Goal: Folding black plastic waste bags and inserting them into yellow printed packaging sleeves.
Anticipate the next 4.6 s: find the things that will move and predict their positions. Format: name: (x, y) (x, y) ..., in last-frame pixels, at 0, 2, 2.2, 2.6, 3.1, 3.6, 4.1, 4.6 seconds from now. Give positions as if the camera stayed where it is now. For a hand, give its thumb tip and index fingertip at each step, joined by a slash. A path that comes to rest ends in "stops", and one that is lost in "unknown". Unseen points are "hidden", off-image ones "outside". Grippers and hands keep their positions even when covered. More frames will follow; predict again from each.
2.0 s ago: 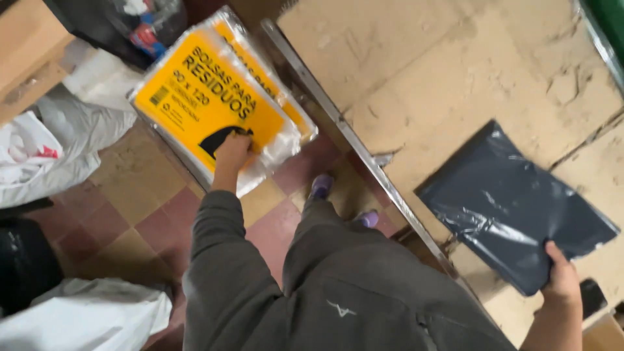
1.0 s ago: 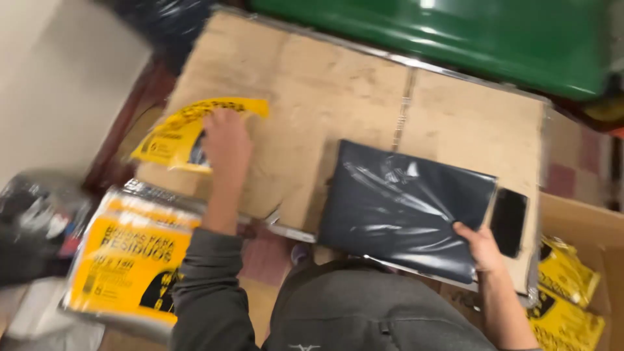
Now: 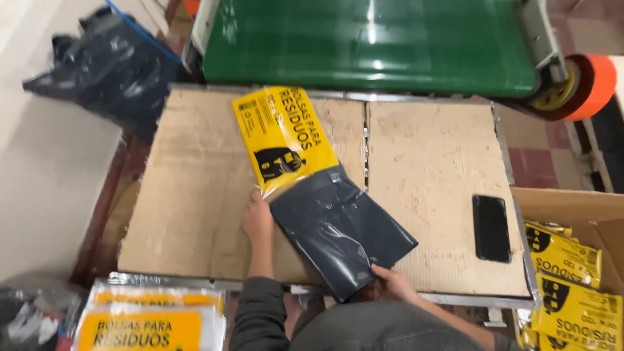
black plastic waste bags: (341, 232) outside outside outside hidden hidden hidden hidden
yellow printed packaging sleeve: (283, 139) (561, 339) outside outside hidden hidden hidden hidden
black plastic waste bags: hidden hidden hidden hidden (373, 4) (350, 57) (313, 164) (334, 124)
right hand: (372, 265)/(357, 267) outside/(555, 340) outside outside (520, 316)/(520, 316) (442, 218)/(446, 206) (461, 269)/(464, 264) (457, 129)/(452, 132)

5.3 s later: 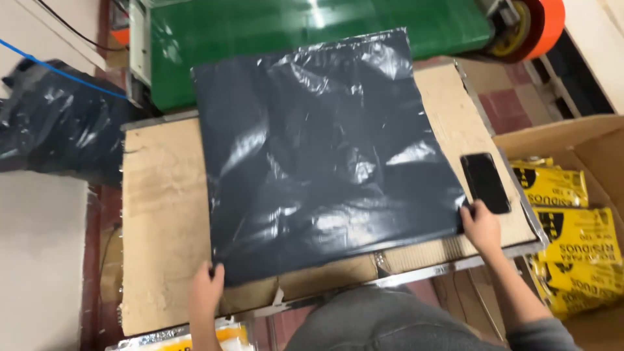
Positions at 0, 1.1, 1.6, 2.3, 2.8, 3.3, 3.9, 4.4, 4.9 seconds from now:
black plastic waste bags: (322, 156) (327, 161) (340, 178) (347, 160) (339, 197) (335, 199) (364, 227) (396, 187) (389, 204)
left hand: (221, 263)/(212, 265) (268, 99)/(269, 99) (215, 152)/(223, 155) (217, 173)/(215, 163) (299, 222)/(287, 203) (252, 244)/(224, 223) (324, 246)/(325, 249) (337, 196)/(327, 200) (371, 192)/(364, 190)
right hand: (461, 206)/(470, 208) (400, 63)/(401, 54) (437, 126)/(431, 120) (459, 117)/(462, 110) (378, 198)/(381, 180) (421, 176)/(432, 155) (334, 289)/(333, 281) (398, 248)/(394, 242) (417, 173)/(415, 146)

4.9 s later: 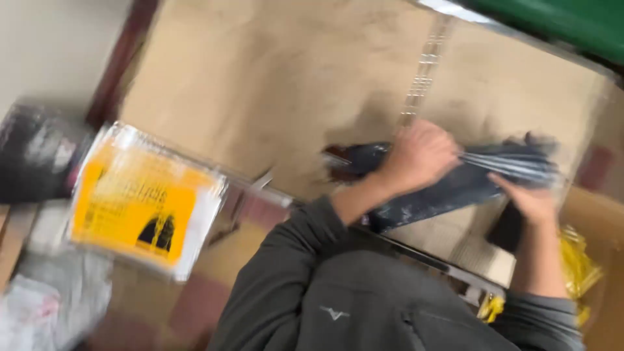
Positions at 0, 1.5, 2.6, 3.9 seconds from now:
black plastic waste bags: (444, 180) (425, 176) (397, 147) (345, 152)
yellow printed packaging sleeve: (141, 210) (255, 44) (301, 23) (347, 31)
left hand: (447, 160)/(443, 152) (308, 81)/(309, 79) (303, 118)/(297, 103) (290, 112)/(285, 112)
right hand: (501, 174)/(525, 146) (479, 200)/(478, 189) (443, 178)/(435, 176) (406, 108)/(409, 108)

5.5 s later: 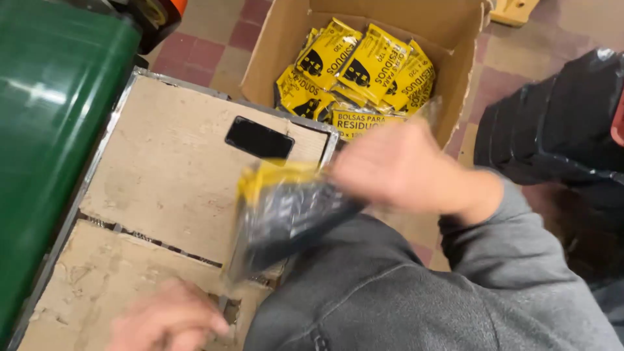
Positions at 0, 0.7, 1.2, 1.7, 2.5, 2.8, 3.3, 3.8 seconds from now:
black plastic waste bags: hidden outside outside outside (103, 326) (116, 349) outside (157, 286)
left hand: (175, 301)/(187, 304) (58, 279)/(73, 261) outside outside outside outside (133, 347)/(104, 346) outside
right hand: (350, 190)/(353, 177) (321, 198)/(323, 194) (221, 225)/(203, 197) (271, 282)/(259, 279) (254, 212)/(264, 207) (290, 223)/(299, 217) (160, 335)/(132, 329) (132, 173)/(135, 144)

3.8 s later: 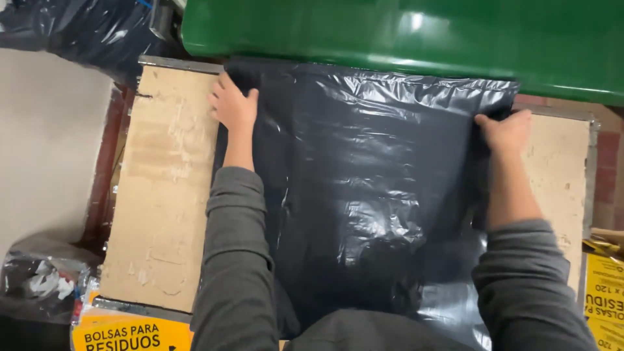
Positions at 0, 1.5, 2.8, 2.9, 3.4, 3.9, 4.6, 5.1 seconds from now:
black plastic waste bags: (366, 200) (385, 233) (349, 325) (348, 345) (419, 313) (391, 303) (388, 221) (377, 234)
left hand: (253, 93)/(226, 76) (219, 166)/(218, 161) (261, 342)/(259, 329) (291, 346)/(288, 333) (344, 260)/(330, 253) (388, 294)/(380, 280) (176, 348)/(167, 349) outside
right hand: (477, 119)/(518, 113) (564, 218)/(574, 218) (304, 331)/(303, 309) outside/(301, 330) (418, 342)/(396, 329) (437, 280)/(453, 260) (423, 248)/(422, 240) (419, 270)/(418, 254)

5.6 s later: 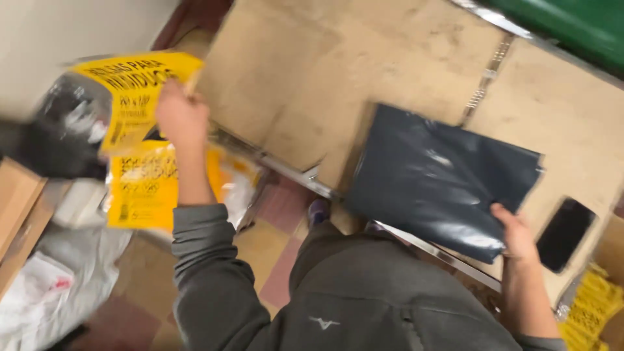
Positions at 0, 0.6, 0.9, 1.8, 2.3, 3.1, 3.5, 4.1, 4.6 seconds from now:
black plastic waste bags: (444, 183) (438, 188) (411, 161) (367, 149) (373, 159) (470, 219) outside outside hidden
yellow printed packaging sleeve: (141, 98) (392, 58) (358, 49) (380, 15) (400, 48) (562, 276) outside outside hidden
left hand: (191, 97)/(182, 91) (371, 131)/(373, 116) (327, 136)/(323, 127) (318, 95)/(315, 97) (322, 112)/(319, 111) (378, 182)/(371, 182) outside/(615, 223) (496, 1)/(497, 29) outside
right hand: (494, 205)/(493, 194) (494, 212)/(488, 205) (459, 199)/(455, 193) (426, 92)/(431, 93) (433, 112)/(435, 115) (596, 286)/(596, 290) outside outside (543, 344)/(550, 349)

